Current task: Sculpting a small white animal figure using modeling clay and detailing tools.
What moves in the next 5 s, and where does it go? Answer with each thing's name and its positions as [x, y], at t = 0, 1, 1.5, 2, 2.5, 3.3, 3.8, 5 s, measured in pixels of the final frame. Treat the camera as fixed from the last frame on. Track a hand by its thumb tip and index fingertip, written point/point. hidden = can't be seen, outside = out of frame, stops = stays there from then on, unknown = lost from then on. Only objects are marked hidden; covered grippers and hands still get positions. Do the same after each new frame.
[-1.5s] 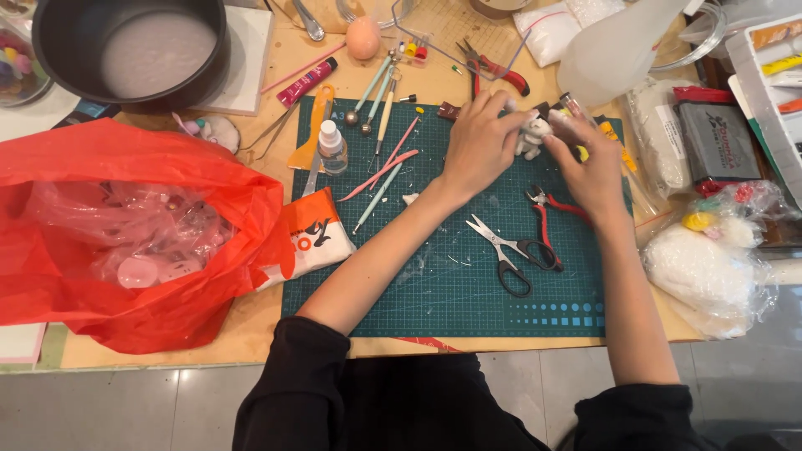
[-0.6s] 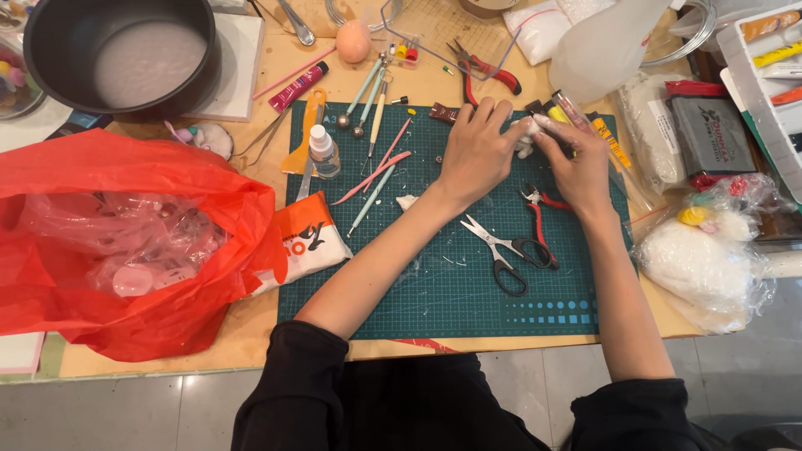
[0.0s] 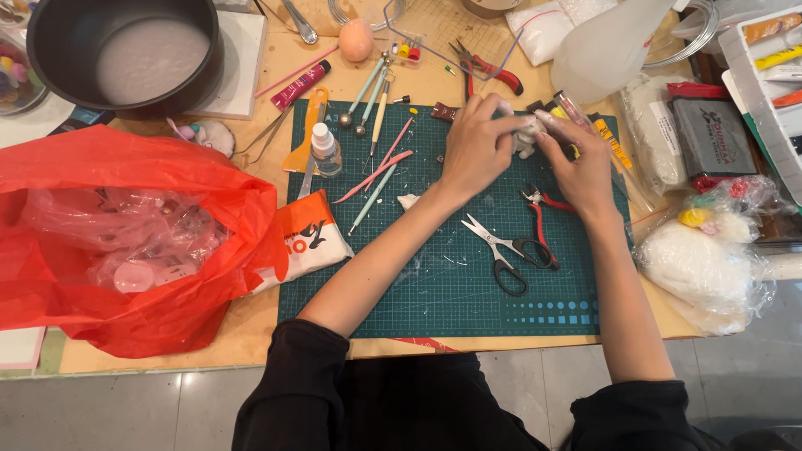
small clear spray bottle: [326, 150] [326, 150] [326, 150] [326, 150] [326, 150] [326, 150] [355, 112] [470, 142]
tiny piece of white clay: hidden hidden hidden hidden hidden [460, 187] [530, 151] [481, 146]
left hand: [507, 132]/[528, 115] [398, 198]/[395, 194] [393, 200]/[390, 200] [395, 199]/[399, 195] [395, 178]/[402, 175] [327, 183]/[325, 166] [372, 122]/[340, 69] [456, 164]/[484, 119]
right hand: [538, 136]/[542, 112] [417, 223]/[416, 197] [414, 219]/[415, 200] [412, 220]/[413, 200] [421, 215]/[419, 177] [462, 190]/[461, 185] [535, 151]/[532, 144] [492, 138]/[481, 142]

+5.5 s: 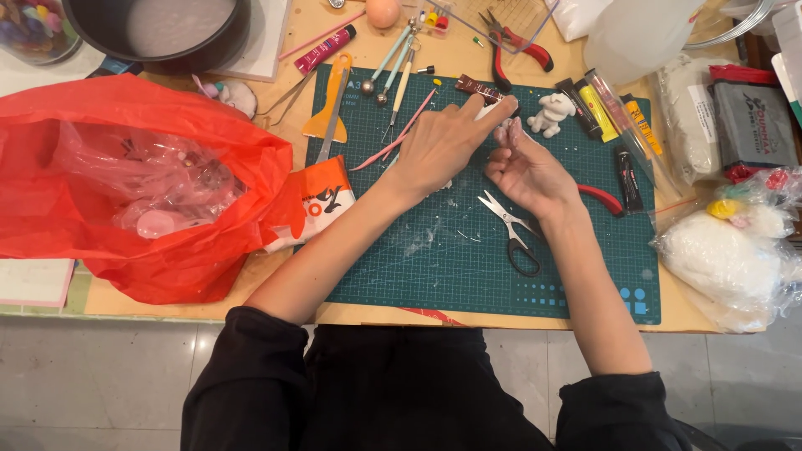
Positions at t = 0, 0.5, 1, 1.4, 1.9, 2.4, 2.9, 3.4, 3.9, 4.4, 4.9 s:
small clear spray bottle: [489, 113] [502, 116] [465, 126] [484, 125] [498, 121] [510, 122] [496, 116] [490, 97] [440, 76] [345, 111] [345, 111]
tiny piece of white clay: [508, 127] [511, 125] [523, 120] [518, 122] [510, 128] [508, 129] [507, 129] [507, 129] [511, 132] [510, 132] [503, 135]
left hand: [480, 133]/[509, 100] [484, 131]/[517, 82] [486, 157]/[484, 84] [474, 144]/[506, 75] [490, 153]/[510, 95] [477, 147]/[506, 107] [487, 145]/[514, 102] [470, 126]/[491, 82] [446, 94]/[437, 52] [478, 118]/[484, 106] [495, 142]/[497, 135]
right hand: [519, 121]/[509, 124] [520, 123]/[513, 124] [530, 120]/[528, 121] [528, 121]/[521, 127] [524, 126]/[515, 134] [521, 126]/[508, 134] [516, 129]/[507, 132] [518, 132]/[511, 133] [518, 139]/[509, 136] [518, 137]/[511, 137] [511, 139]/[495, 136]

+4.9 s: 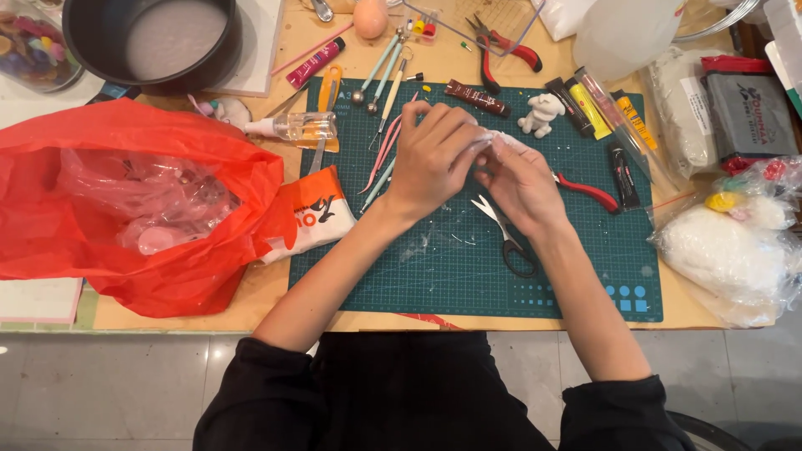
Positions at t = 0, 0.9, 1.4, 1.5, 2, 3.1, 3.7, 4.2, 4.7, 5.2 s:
tiny piece of white clay: [490, 137] [481, 137] [478, 141] [479, 142] [477, 149] [481, 147] [520, 114] [547, 91] stops
left hand: [480, 144]/[481, 137] [474, 146]/[471, 136] [473, 149]/[470, 144] [471, 152]/[468, 146] [466, 153]/[469, 149] [470, 148]/[472, 140] [521, 98]/[520, 94] [536, 91]/[538, 86] stops
right hand: [499, 140]/[483, 138] [493, 145]/[478, 145] [491, 149]/[477, 151] [492, 150]/[478, 151] [492, 155]/[475, 155] [502, 150]/[482, 151] [602, 105]/[595, 99] [560, 101]/[569, 88] [548, 98]/[560, 86] [548, 99]/[559, 88]

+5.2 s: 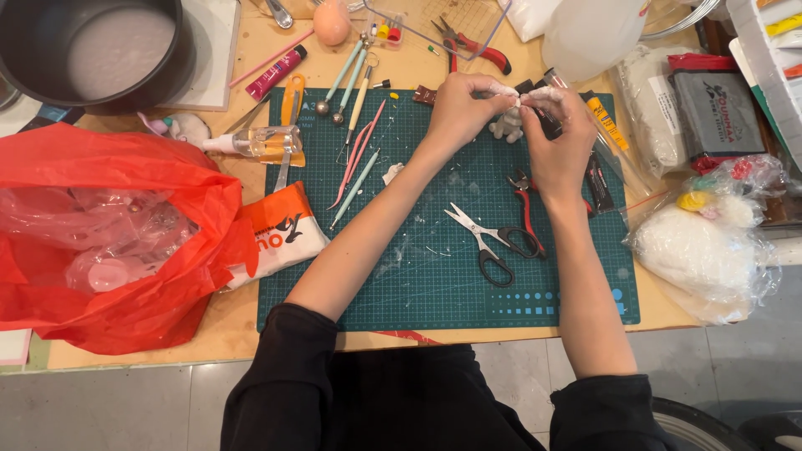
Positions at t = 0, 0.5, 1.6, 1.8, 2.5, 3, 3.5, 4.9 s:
left hand: [511, 100]/[512, 94] [509, 94]/[508, 84] [515, 101]/[512, 88] [513, 102]/[511, 90] [509, 103]/[513, 91] [512, 96]/[505, 90] [510, 95]/[506, 88] [366, 65]/[371, 19]
right hand: [523, 107]/[533, 96] [528, 106]/[541, 91] [525, 104]/[539, 89] [527, 104]/[539, 88] [526, 103]/[539, 88] [525, 103]/[538, 89] [525, 104]/[539, 88] [390, 165]/[358, 146]

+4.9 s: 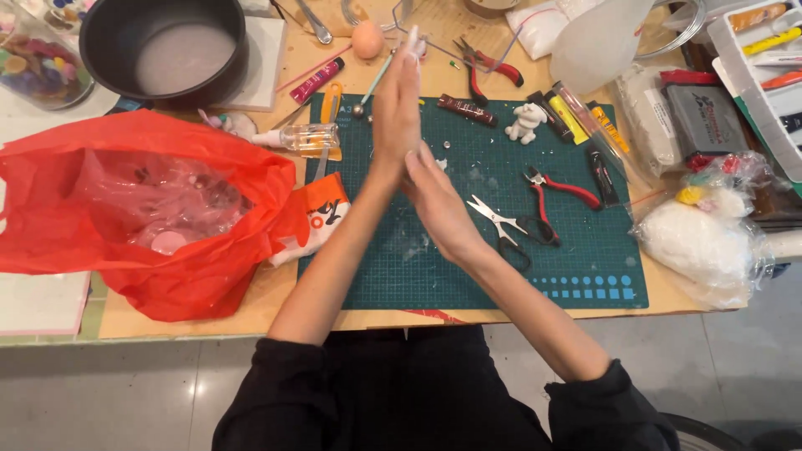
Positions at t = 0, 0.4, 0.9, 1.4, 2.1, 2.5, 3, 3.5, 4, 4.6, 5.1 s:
white clay animal figure: [526, 121] [526, 121] [526, 121] [531, 122] [537, 115] [527, 128] [491, 152] [487, 177] [487, 173] [480, 179] [471, 179]
pink plastic sculpting knife: [385, 157] [385, 157] [385, 157] [385, 157] [385, 157] [385, 157] [385, 157] [386, 153] [387, 156] [411, 124] [424, 117]
thin pink sculpting stick: [402, 133] [402, 133] [402, 133] [402, 133] [402, 133] [402, 133] [402, 133] [399, 148] [405, 155] [367, 132] [367, 132]
left hand: [413, 66]/[417, 32] [333, 66]/[350, 51] [420, 165]/[417, 139] [540, 145]/[516, 82] [546, 127]/[512, 72] [532, 152]/[514, 68] [385, 162]/[374, 159] [373, 164]/[371, 156] [358, 171]/[362, 162] [431, 127]/[423, 123] [433, 117]/[431, 120]
right hand: [428, 147]/[398, 136] [608, 132]/[609, 114] [574, 151]/[591, 115] [595, 153]/[606, 130] [628, 137]/[578, 126] [580, 100]/[509, 94] [539, 110]/[480, 120] [534, 138]/[478, 160] [529, 129]/[470, 152] [513, 135]/[453, 153] [492, 138]/[447, 161]

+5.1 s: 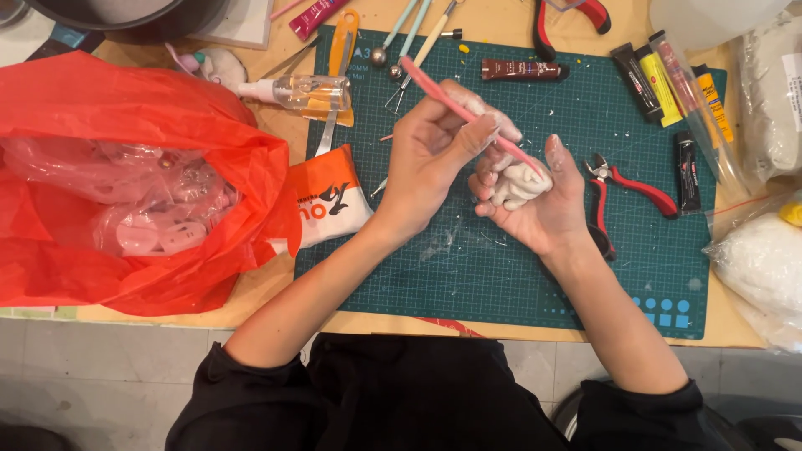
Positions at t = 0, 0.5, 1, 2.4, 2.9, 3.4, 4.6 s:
pink plastic sculpting knife: [474, 119] [475, 111] [475, 113] [474, 113] [474, 113] [471, 113] [478, 218]
left hand: [488, 122]/[483, 121] [500, 121]/[493, 121] [499, 124]/[491, 124] [504, 133]/[496, 126] [504, 134]/[494, 125] [501, 132]/[492, 126] [523, 201]/[487, 202]
right hand: [561, 133]/[493, 156] [555, 147]/[492, 174] [550, 154]/[488, 171] [542, 156]/[486, 173] [543, 154]/[485, 170] [542, 153]/[485, 175] [568, 129]/[510, 144]

